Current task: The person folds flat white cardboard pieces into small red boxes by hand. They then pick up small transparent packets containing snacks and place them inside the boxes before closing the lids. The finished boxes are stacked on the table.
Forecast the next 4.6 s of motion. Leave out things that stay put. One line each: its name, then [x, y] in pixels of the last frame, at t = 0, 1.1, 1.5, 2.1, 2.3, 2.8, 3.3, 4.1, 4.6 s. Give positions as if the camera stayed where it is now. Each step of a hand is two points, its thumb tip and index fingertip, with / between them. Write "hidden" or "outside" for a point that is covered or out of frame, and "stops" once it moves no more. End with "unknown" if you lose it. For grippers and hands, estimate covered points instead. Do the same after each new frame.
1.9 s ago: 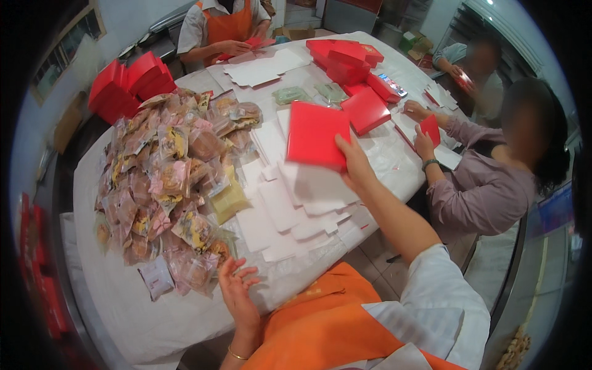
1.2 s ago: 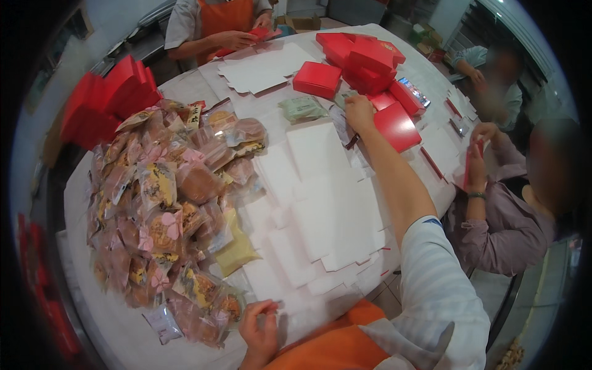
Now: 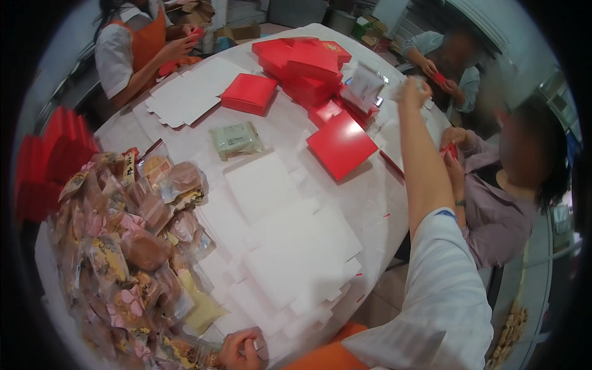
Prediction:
silver snack packet: [364, 86] [379, 108] stops
pale green snack packet: [405, 90] [407, 117] [407, 117] [407, 117] [407, 117] [407, 117] [407, 117] [407, 117] hidden
pale green snack packet: [236, 140] [182, 142] [177, 181] [171, 180] [161, 156] [289, 233] [426, 175] hidden hidden
bunch of clear pastry packets: [185, 196] [185, 196] [185, 196] [184, 213] [160, 205] [245, 244] [398, 164] [428, 138] [428, 138]
left hand: [250, 338]/[252, 332] [211, 309]/[198, 290] [188, 231]/[179, 232] [170, 218]/[165, 207] [148, 228]/[137, 207] [210, 251]/[219, 234] [404, 173]/[379, 151] [203, 306]/[205, 294] [180, 335]/[180, 328]
right hand: [409, 77]/[422, 81] [180, 150]/[188, 143] [171, 185]/[169, 172] [168, 181]/[166, 171] [169, 135]/[151, 152] [287, 243]/[253, 239] [421, 169]/[399, 149] [357, 141]/[375, 128] [401, 105]/[406, 106]

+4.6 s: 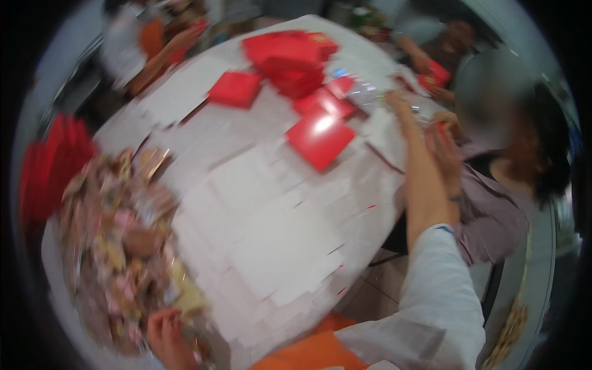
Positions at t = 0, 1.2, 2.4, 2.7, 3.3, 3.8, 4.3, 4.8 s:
yellow snack packet: [186, 291] [210, 281] [156, 339] [148, 327] [233, 267] [416, 97] [418, 112] [418, 112]
green-edged clear mooncake packet: hidden outside outside hidden hidden hidden [192, 359] [201, 343]
pinkish clear pastry packet: hidden [192, 359] hidden hidden hidden hidden [174, 343] [174, 343]
left hand: [166, 318]/[167, 312] [198, 361]/[175, 361] [159, 364]/[140, 350] [152, 354]/[143, 342] [249, 331]/[218, 304] [275, 310]/[265, 278] [203, 361]/[180, 349] [215, 352]/[185, 343]
right hand: [390, 96]/[396, 97] [200, 279]/[199, 256] [171, 368]/[143, 322] [163, 358]/[140, 316] [242, 284]/[204, 265] [441, 103]/[426, 89] [309, 209]/[295, 196] [207, 353]/[185, 320]

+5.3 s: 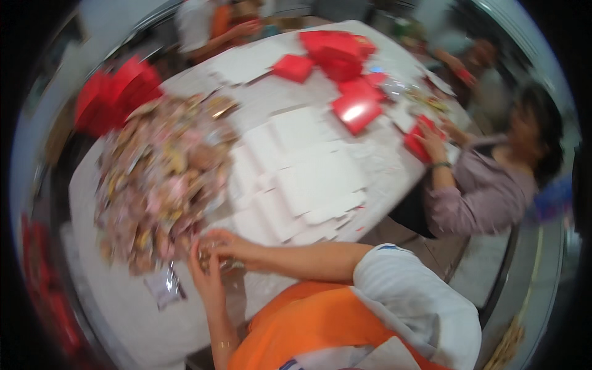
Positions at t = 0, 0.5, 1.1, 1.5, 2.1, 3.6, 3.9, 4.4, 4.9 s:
green-edged clear mooncake packet: [212, 252] [391, 89] [412, 89] [412, 89] [412, 89] hidden hidden hidden hidden
red and white cardboard box blank: [317, 176] [317, 176] [319, 178] [313, 179] [308, 179] [306, 291] [304, 292] [299, 292] [269, 269]
left hand: [213, 254]/[197, 239] [234, 254]/[222, 232] [283, 217]/[275, 197] [293, 205]/[275, 184] [290, 203]/[269, 184] [277, 283]/[281, 265] [270, 286]/[275, 270] [261, 289]/[263, 275] [224, 266]/[220, 251]
right hand: [211, 247]/[207, 233] [399, 84]/[394, 82] [356, 163]/[356, 151] [351, 168]/[352, 152] [346, 166]/[345, 152] [307, 251]/[296, 235] [298, 265]/[285, 265] [321, 246]/[303, 235] [316, 267]/[314, 262]

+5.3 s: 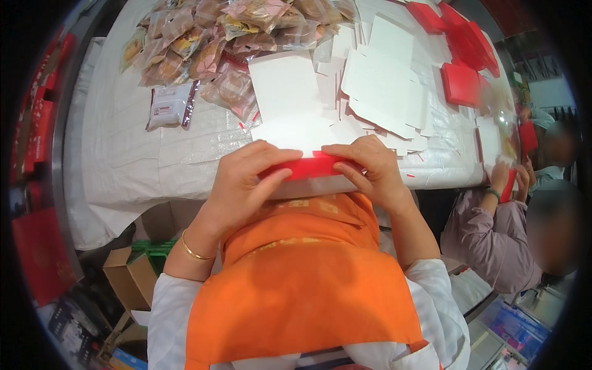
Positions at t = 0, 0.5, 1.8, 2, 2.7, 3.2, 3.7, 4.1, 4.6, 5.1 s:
red and white cardboard box blank: [298, 139] [338, 154] [349, 160] [356, 159] [337, 187] [311, 177] [307, 175] [303, 173] [303, 173] [299, 180]
left hand: [283, 176]/[293, 155] [371, 216]/[377, 185] [296, 187]/[317, 174] [239, 167]/[258, 142] [324, 206]/[334, 181] [303, 197]/[304, 178] [303, 198]/[307, 185] [298, 192]/[294, 173] [289, 175]/[287, 158] [290, 182]/[288, 166]
right hand: [340, 167]/[333, 145] [384, 173]/[393, 152] [398, 133]/[393, 122] [402, 132]/[395, 124] [352, 158]/[339, 133] [346, 192]/[348, 180] [349, 193]/[344, 189] [334, 115]/[330, 115] [313, 127]/[312, 129] [320, 157]/[306, 149]

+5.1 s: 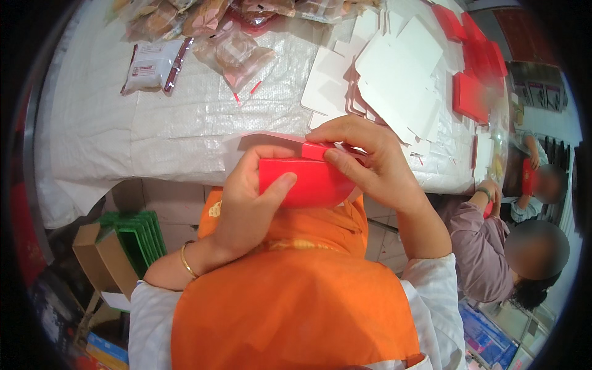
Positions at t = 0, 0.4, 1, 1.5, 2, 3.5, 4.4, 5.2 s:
left hand: [292, 175]/[291, 155] [290, 175]/[287, 153] [290, 176]/[287, 154] [289, 175]/[286, 151] [287, 176]/[285, 152] [277, 160]/[285, 149] [279, 167]/[284, 150] [285, 171]/[288, 164]
right hand: [333, 152]/[317, 140] [333, 155]/[318, 141] [333, 155]/[320, 143] [335, 153]/[325, 143] [336, 155]/[327, 145] [334, 159]/[324, 152] [342, 174]/[322, 166] [338, 179]/[316, 163]

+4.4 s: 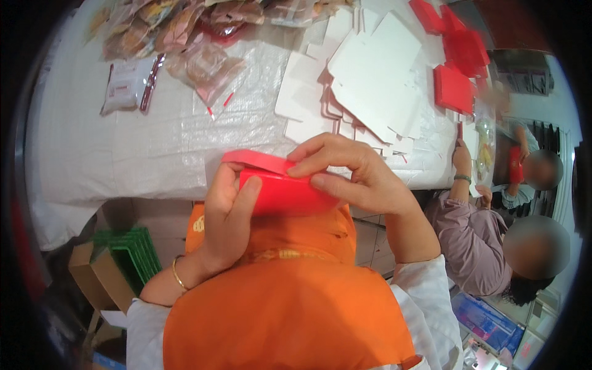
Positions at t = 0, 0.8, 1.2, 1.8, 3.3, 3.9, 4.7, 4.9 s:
red and white cardboard box blank: [285, 187] [283, 186] [283, 191] [292, 150] [293, 194] [299, 205] [303, 212] [301, 213]
left hand: [255, 179]/[260, 160] [263, 182]/[266, 174] [266, 181]/[272, 179] [233, 135]/[222, 98] [239, 142]/[248, 155] [255, 151]/[269, 142] [274, 175]/[289, 158] [282, 188]/[295, 167]
right hand: [319, 181]/[299, 175] [316, 187]/[292, 172] [319, 193]/[293, 179] [317, 125]/[301, 77] [345, 146]/[341, 140] [359, 150]/[332, 150] [368, 177]/[336, 168] [359, 182]/[336, 174]

